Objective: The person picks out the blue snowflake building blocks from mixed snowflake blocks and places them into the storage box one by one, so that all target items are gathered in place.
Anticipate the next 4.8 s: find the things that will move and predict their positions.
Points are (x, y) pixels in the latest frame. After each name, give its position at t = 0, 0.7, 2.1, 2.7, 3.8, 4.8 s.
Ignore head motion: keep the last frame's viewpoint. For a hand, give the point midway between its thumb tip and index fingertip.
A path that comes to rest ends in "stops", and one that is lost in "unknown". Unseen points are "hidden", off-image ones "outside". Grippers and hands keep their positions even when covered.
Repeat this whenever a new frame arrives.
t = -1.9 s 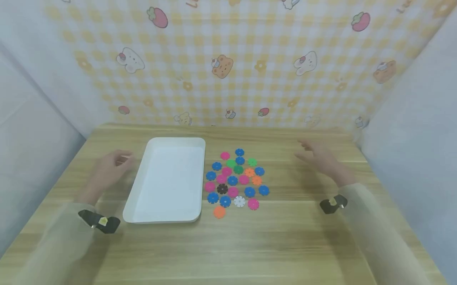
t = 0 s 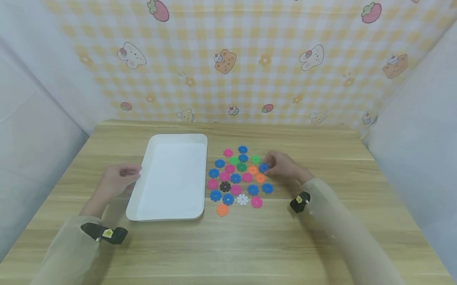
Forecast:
blue snowflake block: (264, 169) (249, 163) (152, 180) (150, 191) stops
right hand: (263, 169) (247, 159) (148, 176) (146, 186) (185, 152) (242, 149)

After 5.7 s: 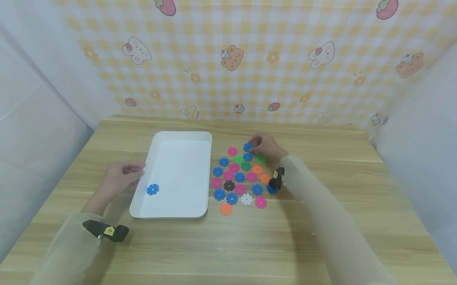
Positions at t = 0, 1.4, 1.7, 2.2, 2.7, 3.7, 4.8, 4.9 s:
blue snowflake block: (248, 147) (189, 156) (172, 159) (163, 169) (159, 177) (156, 179) stops
right hand: (247, 147) (185, 151) (167, 154) (157, 164) (155, 170) (155, 163) (242, 152) (244, 153)

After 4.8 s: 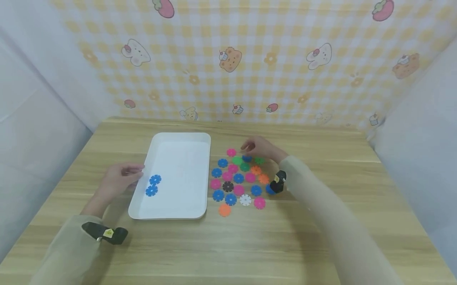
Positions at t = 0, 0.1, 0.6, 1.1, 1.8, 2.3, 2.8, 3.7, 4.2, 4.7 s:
blue snowflake block: (246, 158) (246, 158) (247, 158) (246, 157) (237, 153) (193, 154) (161, 161) (157, 170) stops
right hand: (241, 153) (243, 154) (245, 158) (245, 158) (235, 149) (190, 149) (158, 156) (156, 164) (162, 153) (206, 144)

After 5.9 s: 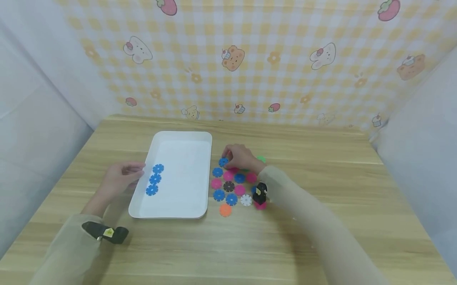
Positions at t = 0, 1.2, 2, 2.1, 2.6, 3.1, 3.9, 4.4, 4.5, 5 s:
blue snowflake block: (224, 162) (206, 152) (165, 156) (165, 158) (165, 156) (160, 159) stops
right hand: (220, 163) (202, 150) (161, 152) (161, 153) (164, 153) (158, 155) (172, 142) (209, 155) (212, 158) (214, 173)

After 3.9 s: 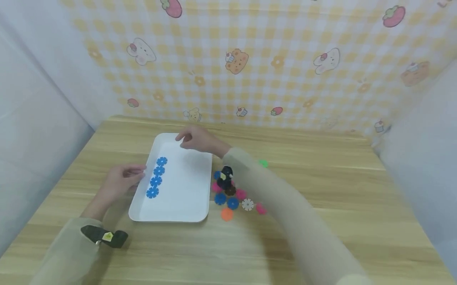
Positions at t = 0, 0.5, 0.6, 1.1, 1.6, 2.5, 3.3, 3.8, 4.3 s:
blue snowflake block: (217, 175) (217, 175) (217, 175) (219, 176) (219, 176) (217, 176) (191, 153) (170, 148) (169, 150)
right hand: (174, 144) (211, 157) (214, 161) (215, 176) (215, 177) (216, 174) (186, 151) (166, 144) (167, 148)

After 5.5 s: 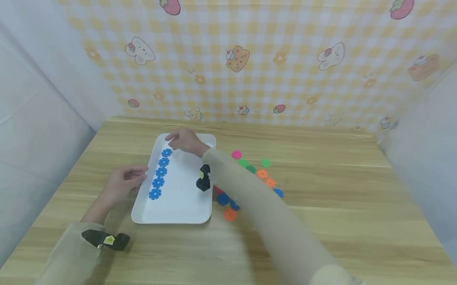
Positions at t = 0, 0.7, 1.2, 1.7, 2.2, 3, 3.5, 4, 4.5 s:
blue snowflake block: (245, 183) (245, 183) (245, 181) (245, 182) (245, 181) (241, 181) (210, 175) (172, 177) (168, 190)
right hand: (164, 142) (217, 163) (238, 182) (241, 183) (242, 182) (236, 178) (205, 172) (164, 173) (161, 185)

